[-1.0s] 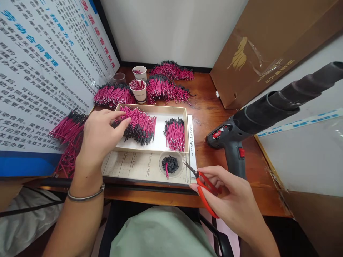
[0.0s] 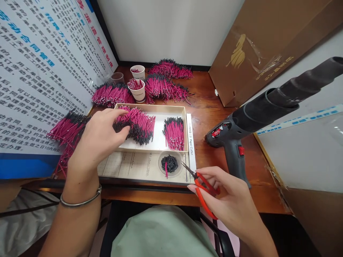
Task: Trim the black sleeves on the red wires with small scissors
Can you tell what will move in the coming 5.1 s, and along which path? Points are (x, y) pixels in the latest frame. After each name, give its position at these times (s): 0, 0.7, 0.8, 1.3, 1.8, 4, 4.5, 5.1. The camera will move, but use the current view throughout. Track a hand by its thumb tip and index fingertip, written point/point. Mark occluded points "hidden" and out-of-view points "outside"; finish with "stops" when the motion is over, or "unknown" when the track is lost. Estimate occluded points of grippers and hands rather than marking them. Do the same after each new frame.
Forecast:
small red-handled scissors: (201, 185) (199, 184) (199, 184) (199, 184) (198, 183) (198, 184) (197, 162) (203, 168)
left hand: (129, 123)/(130, 113) (134, 121)/(135, 113) (137, 122)/(135, 113) (128, 116)/(130, 112) (124, 119)/(133, 107) (127, 114)/(129, 99) (135, 121)/(133, 107) (156, 128)/(159, 133)
right hand: (189, 182)/(192, 180) (188, 181)/(190, 178) (188, 181)/(190, 178) (188, 181)/(190, 178) (187, 182)/(188, 178) (186, 183)/(188, 178) (194, 159)/(191, 162) (204, 163)/(205, 170)

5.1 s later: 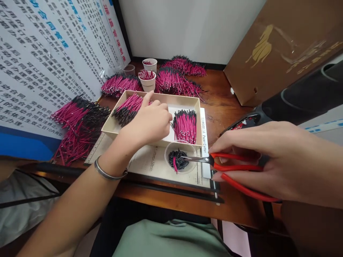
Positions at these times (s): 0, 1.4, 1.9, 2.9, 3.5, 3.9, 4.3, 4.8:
small red-handled scissors: (224, 166) (230, 154) (217, 160) (212, 169) (212, 173) (218, 174) (216, 173) (214, 175)
red wire with black sleeve: hidden (161, 143) (171, 151) (177, 153) (181, 153) (184, 153) stops
left hand: (165, 120)/(167, 126) (174, 138)/(177, 145) (182, 149)/(182, 156) (184, 153)/(188, 154) (188, 151)/(191, 154) (189, 151)/(190, 156) (192, 154)/(189, 157) (191, 153)/(194, 158)
right hand: (226, 160)/(227, 168) (221, 150)/(222, 156) (201, 159)/(212, 155) (203, 162)/(208, 163) (194, 165)/(210, 171) (202, 164)/(216, 174) (198, 162)/(212, 173) (197, 162)/(211, 175)

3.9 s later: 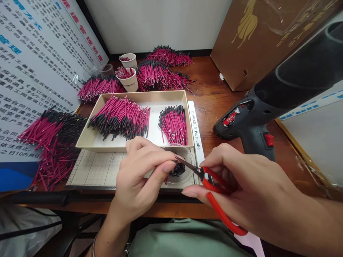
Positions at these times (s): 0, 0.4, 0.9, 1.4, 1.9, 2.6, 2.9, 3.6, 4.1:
right hand: (189, 177)/(211, 180) (187, 171)/(206, 178) (185, 171)/(205, 180) (185, 170)/(205, 175) (184, 168)/(207, 177) (184, 175)/(208, 181) (182, 174)/(205, 180) (185, 173)/(207, 182) (182, 173)/(202, 177)

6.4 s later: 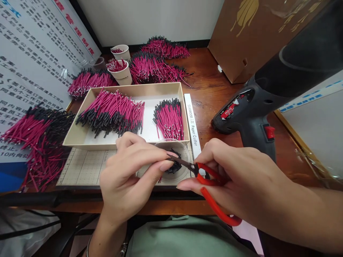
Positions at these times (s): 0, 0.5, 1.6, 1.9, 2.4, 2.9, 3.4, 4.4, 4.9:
right hand: (181, 162)/(203, 175) (176, 168)/(201, 175) (179, 171)/(200, 173) (176, 168)/(199, 171) (177, 164)/(198, 175) (177, 170)/(200, 172) (168, 177)/(199, 175) (177, 169)/(201, 173) (176, 178)/(200, 173)

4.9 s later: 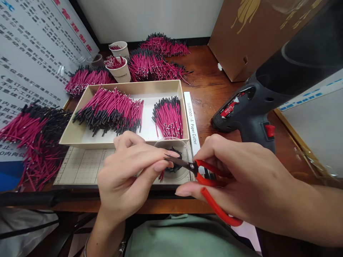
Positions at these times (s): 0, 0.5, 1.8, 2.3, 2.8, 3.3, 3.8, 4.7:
left hand: (167, 159)/(175, 160) (166, 158)/(172, 161) (168, 159)/(170, 164) (169, 157)/(173, 164) (169, 160)/(173, 167) (169, 160)/(174, 165) stops
right hand: (175, 177)/(200, 172) (190, 175)/(203, 168) (174, 172)/(201, 174) (171, 170)/(199, 172) (171, 172)/(201, 171) (171, 170)/(201, 174) (172, 180)/(201, 173) (178, 181)/(199, 171)

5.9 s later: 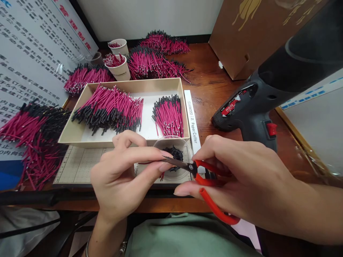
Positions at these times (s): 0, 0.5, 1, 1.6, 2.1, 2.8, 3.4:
small red-handled scissors: (203, 176) (202, 176) (205, 173) (222, 174) (240, 164) (250, 169) (232, 170)
red wire with black sleeve: (154, 162) (157, 163) (156, 161) hidden hidden (104, 105) hidden
left hand: (171, 155)/(171, 157) (173, 155)/(172, 159) (171, 154)/(170, 159) (163, 146)/(182, 150) (180, 149)/(159, 165) (118, 96)/(140, 98) unknown
right hand: (171, 174)/(198, 170) (171, 168)/(200, 175) (179, 161)/(206, 171) (211, 151)/(232, 176) (239, 142)/(262, 167) (228, 142)/(261, 171) (196, 157)/(227, 161)

